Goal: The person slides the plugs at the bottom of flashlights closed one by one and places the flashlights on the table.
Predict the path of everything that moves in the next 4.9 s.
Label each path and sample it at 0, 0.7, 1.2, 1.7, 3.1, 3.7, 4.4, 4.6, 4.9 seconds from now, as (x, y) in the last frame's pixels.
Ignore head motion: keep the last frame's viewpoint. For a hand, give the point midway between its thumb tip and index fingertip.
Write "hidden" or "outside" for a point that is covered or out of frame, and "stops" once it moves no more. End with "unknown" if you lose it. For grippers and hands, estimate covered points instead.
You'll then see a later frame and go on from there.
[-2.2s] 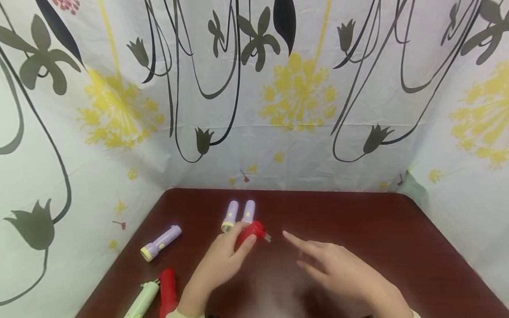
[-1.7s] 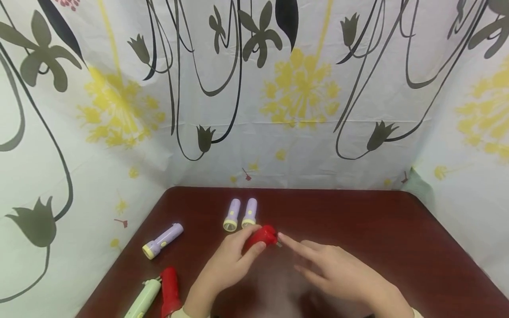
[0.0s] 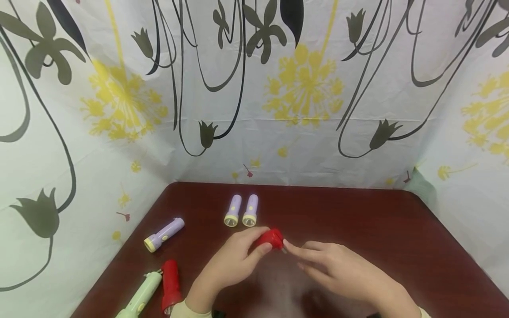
red flashlight: (263, 242) (263, 247) (262, 245) (263, 244) (256, 260) (254, 267) (254, 267) (257, 268) (259, 266)
left hand: (279, 240) (279, 246) (279, 246) (280, 245) (270, 246) (268, 254) (266, 251) (264, 254) (262, 270)
right hand: (295, 258) (292, 255) (290, 253) (291, 249) (300, 257) (299, 262) (299, 265) stops

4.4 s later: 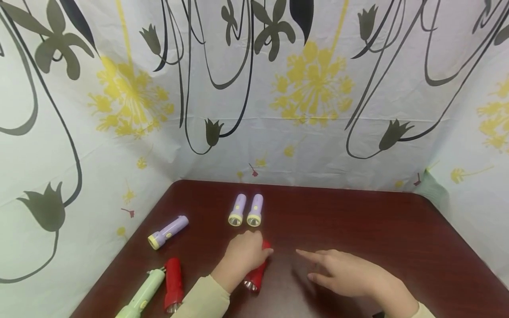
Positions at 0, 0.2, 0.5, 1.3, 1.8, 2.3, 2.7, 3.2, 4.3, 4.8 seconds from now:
red flashlight: (258, 268) (261, 269) (264, 267) (278, 242) (279, 223) (277, 213) (277, 212) (277, 211) (279, 215) (279, 215)
left hand: (270, 252) (268, 255) (267, 271) (280, 249) (285, 232) (284, 225) (285, 222) (292, 220) (225, 244) (192, 269)
right hand: (305, 267) (306, 268) (307, 270) (306, 263) (306, 263) (305, 265) (306, 262) (310, 258) (319, 259) (316, 261)

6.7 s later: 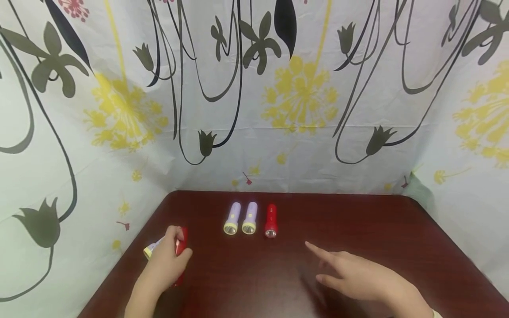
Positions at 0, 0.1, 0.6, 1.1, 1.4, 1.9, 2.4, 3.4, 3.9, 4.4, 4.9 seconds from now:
red flashlight: (181, 254) (182, 247) (222, 232) (256, 216) (264, 220) (259, 220) (262, 222) (263, 223) (267, 227) (266, 231) (270, 235)
left hand: (192, 245) (192, 239) (235, 219) (273, 213) (285, 218) (278, 219) (280, 222) (282, 224) (286, 229) (287, 233) (291, 236)
right hand: (313, 262) (314, 260) (307, 238) (299, 233) (300, 236) (297, 241) (296, 242) (295, 244) (296, 246) (297, 248) (299, 245)

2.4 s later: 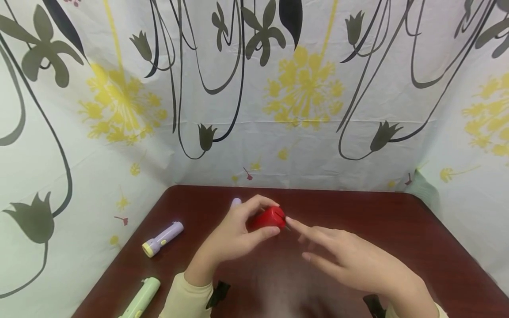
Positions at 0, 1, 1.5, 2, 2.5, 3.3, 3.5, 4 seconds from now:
red flashlight: (266, 221) (267, 222) (270, 227) (270, 230) (275, 234) (275, 233) (275, 231) (272, 268)
left hand: (283, 221) (285, 222) (290, 228) (291, 232) (295, 235) (295, 233) (293, 230) (287, 251)
right hand: (300, 242) (299, 243) (300, 246) (301, 248) (304, 245) (303, 243) (304, 244) (305, 255)

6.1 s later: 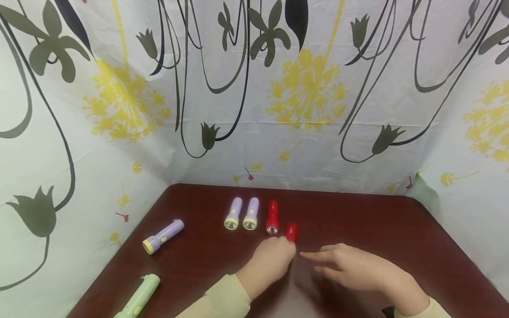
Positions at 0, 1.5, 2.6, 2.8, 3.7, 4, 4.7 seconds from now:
red flashlight: (290, 241) (290, 218) stops
left hand: (290, 254) (300, 229) (282, 235) (276, 234) (277, 230) (279, 220) (267, 209)
right hand: (312, 264) (309, 262) (310, 258) (310, 256) (303, 255) (305, 247) (313, 234)

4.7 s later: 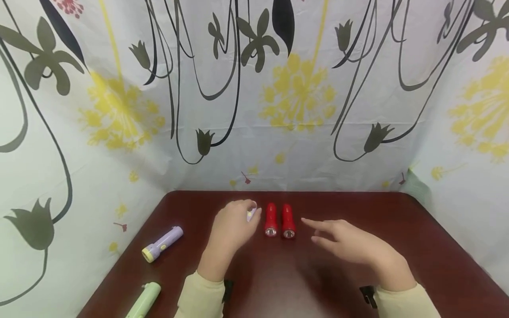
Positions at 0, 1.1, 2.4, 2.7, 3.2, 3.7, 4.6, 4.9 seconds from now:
pale green flashlight: (143, 303) (143, 303) (140, 309) (142, 307) (140, 308) (165, 283) (228, 258) (243, 252)
left hand: (263, 210) (258, 209) (159, 285) (156, 296) (153, 298) (188, 271) (251, 248) (265, 246)
right hand: (309, 232) (309, 230) (304, 248) (307, 252) (306, 255) (308, 254) (293, 252) (290, 256)

